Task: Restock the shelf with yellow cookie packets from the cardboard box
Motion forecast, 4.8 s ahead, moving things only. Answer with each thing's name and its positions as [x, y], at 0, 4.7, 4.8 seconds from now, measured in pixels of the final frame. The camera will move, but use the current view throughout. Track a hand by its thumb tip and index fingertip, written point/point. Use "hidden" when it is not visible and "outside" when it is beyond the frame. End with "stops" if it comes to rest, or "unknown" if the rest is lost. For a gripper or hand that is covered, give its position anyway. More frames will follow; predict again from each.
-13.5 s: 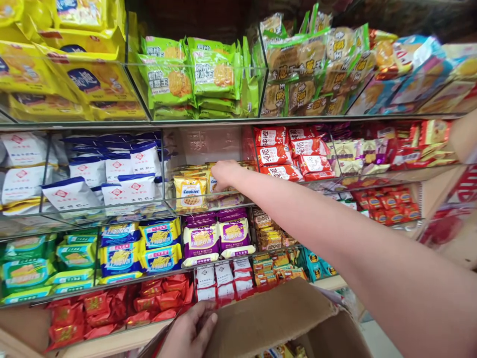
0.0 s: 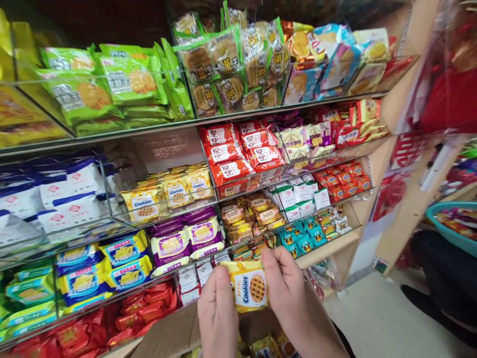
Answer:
yellow cookie packet: hidden [214, 214] [184, 180]
left hand: [226, 267]/[236, 278] [168, 234]/[174, 218] [166, 204]/[168, 191]
right hand: [265, 254]/[271, 275] [220, 226]/[214, 207] [198, 190]/[192, 178]

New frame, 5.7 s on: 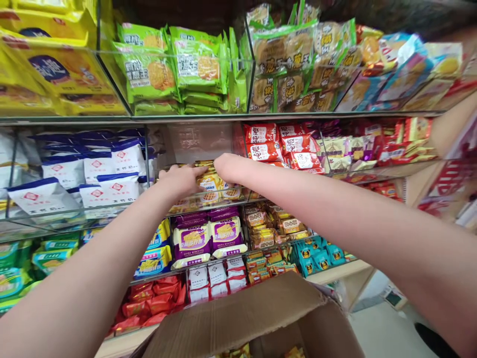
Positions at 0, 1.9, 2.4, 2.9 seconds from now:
yellow cookie packet: hidden hidden [287, 346] [269, 348]
left hand: [209, 187]/[208, 167] [246, 299]/[265, 281] [258, 321]/[260, 354] unknown

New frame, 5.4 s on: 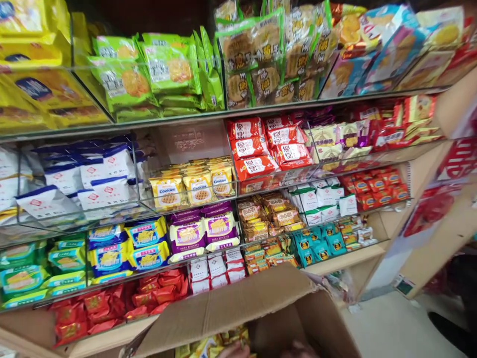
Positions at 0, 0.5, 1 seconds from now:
yellow cookie packet: hidden outside [268, 324]

